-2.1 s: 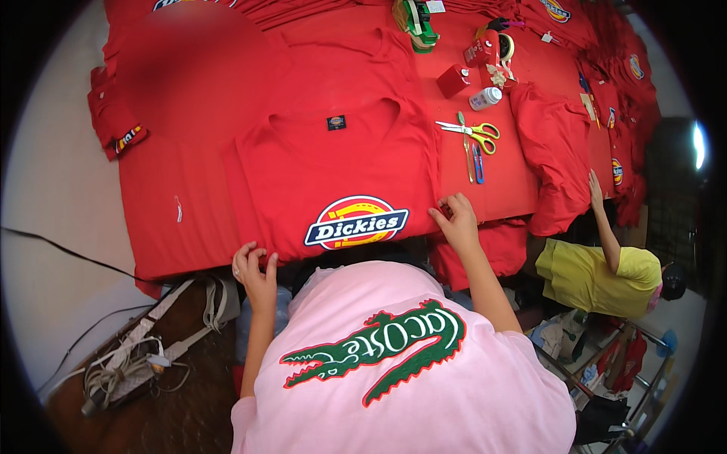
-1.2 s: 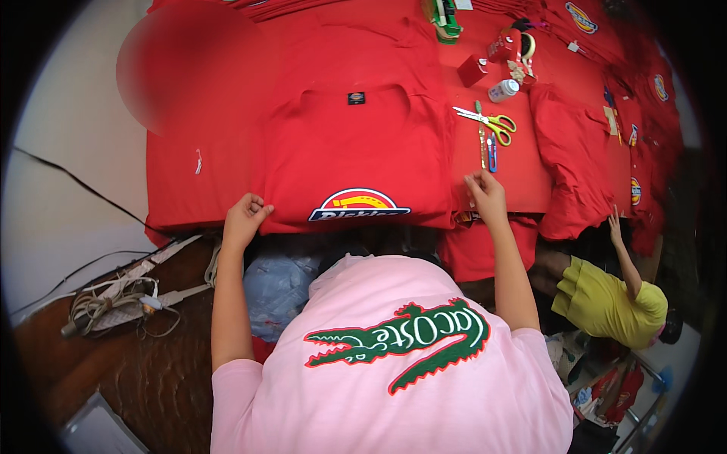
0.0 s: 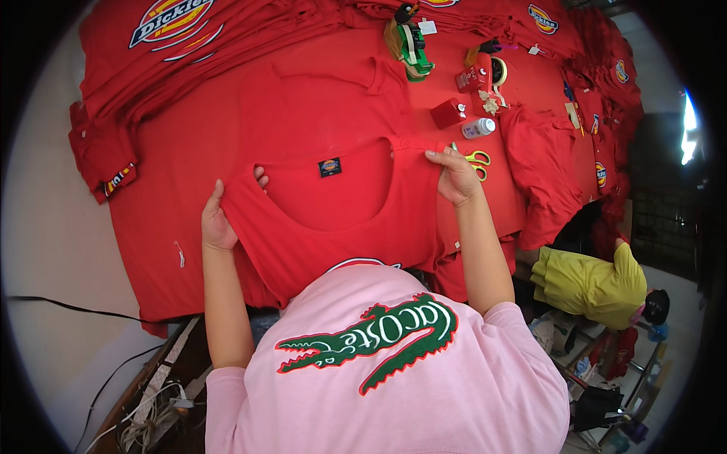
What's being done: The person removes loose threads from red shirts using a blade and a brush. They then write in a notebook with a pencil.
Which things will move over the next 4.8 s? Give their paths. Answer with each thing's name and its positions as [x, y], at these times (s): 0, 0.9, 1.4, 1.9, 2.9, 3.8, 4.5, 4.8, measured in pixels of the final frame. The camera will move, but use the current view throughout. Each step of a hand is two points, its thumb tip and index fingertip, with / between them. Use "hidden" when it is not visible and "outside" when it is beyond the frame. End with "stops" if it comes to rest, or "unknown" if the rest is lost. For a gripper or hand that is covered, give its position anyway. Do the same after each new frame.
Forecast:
red sleeveless Dickies shirt: [341, 241] [410, 359] [405, 362] [340, 215] [331, 220] [365, 241] [365, 257] [367, 250]
left hand: [218, 179]/[251, 168] [258, 395]/[300, 391] [224, 417]/[275, 414] [105, 166]/[190, 117] [366, 241]/[353, 202] [332, 236]/[346, 223] [350, 220]/[359, 201] [353, 210]/[358, 193]
right hand: [428, 152]/[420, 143] [538, 291]/[507, 297] [555, 264]/[517, 261] [514, 56]/[437, 60] [375, 256]/[332, 232] [453, 193]/[464, 185] [471, 190]/[478, 182] [454, 188]/[447, 176]

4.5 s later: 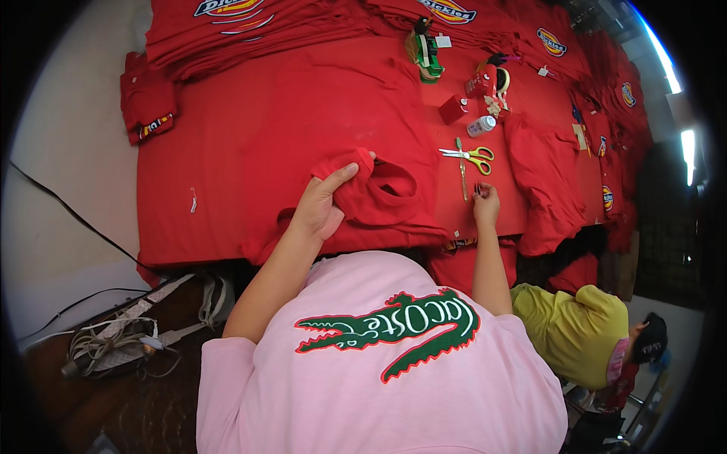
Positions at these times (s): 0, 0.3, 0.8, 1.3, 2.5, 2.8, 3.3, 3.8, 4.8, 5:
red sleeveless Dickies shirt: [361, 204] [364, 199] [350, 205] [351, 202] [345, 207] [348, 208] [350, 210] [353, 210] [343, 209] [344, 209]
blue thread snips: [482, 191] [455, 149] [366, 164] [374, 139] [377, 169] [378, 171] [378, 172] [399, 164] [374, 180] [375, 175]
left hand: [352, 165]/[362, 154] [356, 158]/[362, 147] [348, 161]/[352, 151] [350, 157]/[352, 143] [343, 160]/[348, 157] [346, 165]/[351, 157] [350, 166]/[354, 159] [357, 170]/[360, 159] [341, 168]/[346, 162] [346, 166]/[349, 162]
right hand: [474, 192]/[481, 185] [448, 157]/[443, 147] [368, 161]/[367, 149] [365, 146]/[363, 151] [368, 172]/[370, 174] [368, 174]/[372, 175] [369, 174]/[374, 175] [379, 162]/[385, 156] [368, 183]/[373, 185] [367, 180]/[374, 183]

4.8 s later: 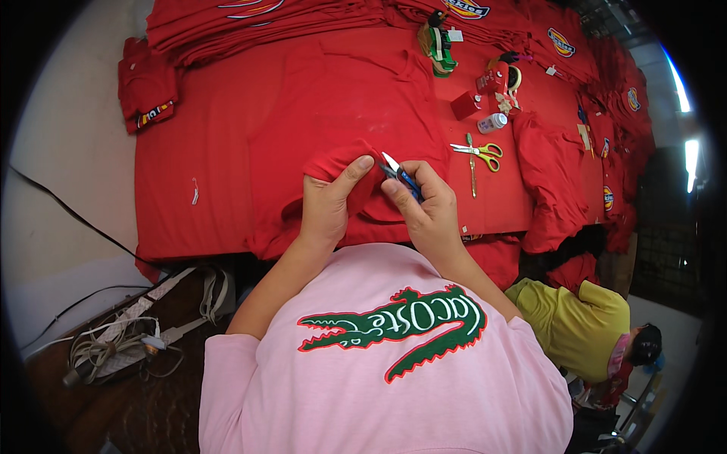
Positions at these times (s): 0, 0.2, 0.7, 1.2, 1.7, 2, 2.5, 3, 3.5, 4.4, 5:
blue thread snips: [401, 176] [403, 171] [395, 173] [399, 173] [397, 172] [396, 169] [401, 174] [392, 170] [392, 170] [403, 213] [390, 176]
right hand: [392, 178]/[395, 180] [391, 175]/[396, 178] [383, 174]/[388, 181] [388, 174]/[389, 182] [386, 172]/[385, 181] [388, 171]/[387, 181] [389, 173]/[388, 181] [389, 176]/[385, 185] [386, 175]/[382, 185] [388, 209]/[388, 210] [381, 182]/[388, 176]

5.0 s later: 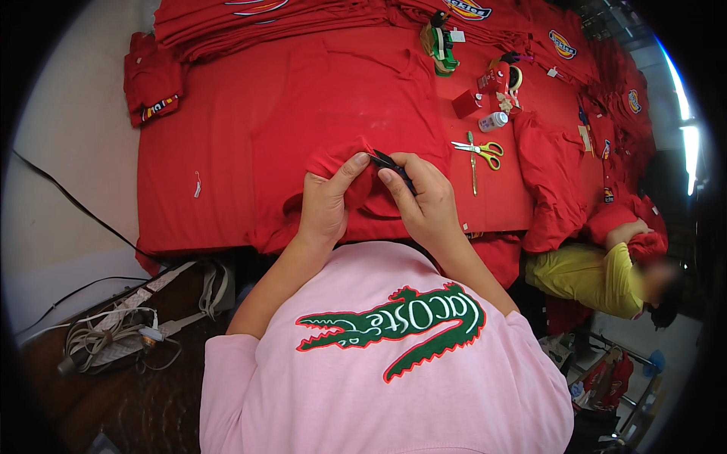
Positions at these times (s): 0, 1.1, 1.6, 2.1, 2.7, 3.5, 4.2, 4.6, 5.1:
red sleeveless Dickies shirt: [363, 204] [362, 193] [314, 225] [328, 162] [334, 162] [359, 145] [377, 147] [332, 145] [335, 146]
blue thread snips: [392, 168] [418, 209] [446, 219] [492, 57] hidden hidden [469, 188] stops
left hand: [358, 157]/[365, 148] [369, 156]/[376, 147] [122, 243]/[160, 187] [255, 51]/[242, 53] [222, 176]/[218, 183] [341, 194]/[343, 176] [235, 146]/[239, 128] [206, 157]/[238, 135] [206, 156]/[249, 131]
right hand: [383, 174]/[389, 168] [395, 209]/[384, 200] [439, 233]/[442, 216] [479, 62]/[473, 59] [453, 162]/[461, 169] [449, 189]/[452, 168] [494, 150]/[489, 135] [472, 143]/[463, 126] [449, 151]/[448, 129]

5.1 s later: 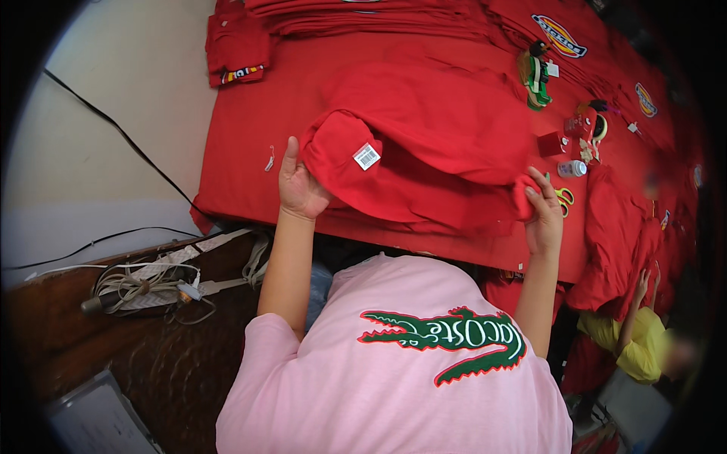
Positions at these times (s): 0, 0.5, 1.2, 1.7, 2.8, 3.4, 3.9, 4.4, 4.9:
red sleeveless Dickies shirt: [420, 159] [408, 162] [425, 166] [429, 171] [415, 175] [419, 175] [418, 176] [507, 108] [610, 173]
left hand: [287, 138]/[336, 123] [344, 143]/[377, 131] [335, 151]/[358, 135] [299, 194]/[319, 169] [314, 171]/[317, 164] [335, 180]/[342, 172] [301, 186]/[300, 176] [191, 81]/[210, 39] outside
right hand: [526, 190]/[529, 167] [407, 151]/[409, 131] [492, 204]/[499, 193] [526, 198]/[528, 181] [500, 205]/[509, 200] [507, 211]/[510, 189] [524, 222]/[525, 210] [659, 190]/[673, 135] unknown

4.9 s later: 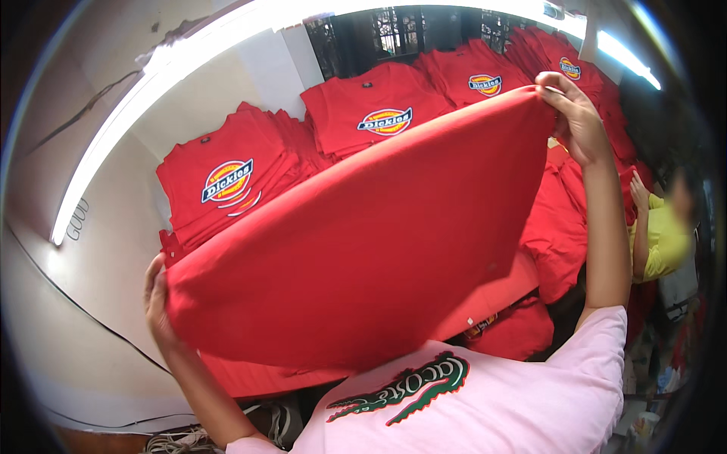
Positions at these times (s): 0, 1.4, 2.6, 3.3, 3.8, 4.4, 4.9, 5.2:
small green-covered notebook: hidden hidden [291, 429] [268, 403] [244, 372] [343, 291] [337, 292] [336, 289]
yellow pencil: hidden hidden hidden hidden hidden hidden [393, 156] [388, 274]
left hand: [158, 274]/[161, 253] [321, 416]/[318, 410] [291, 436]/[283, 430] [297, 436]/[297, 437] [251, 396]/[244, 393] [358, 300]/[336, 298] [323, 297]/[329, 301] [319, 289]/[325, 298]
right hand: [538, 91]/[530, 83] [355, 428]/outside [320, 356]/[306, 347] [317, 361]/[303, 350] [345, 335]/[337, 320] [369, 144]/[374, 134] [410, 128]/[401, 135] [404, 261]/[406, 265]

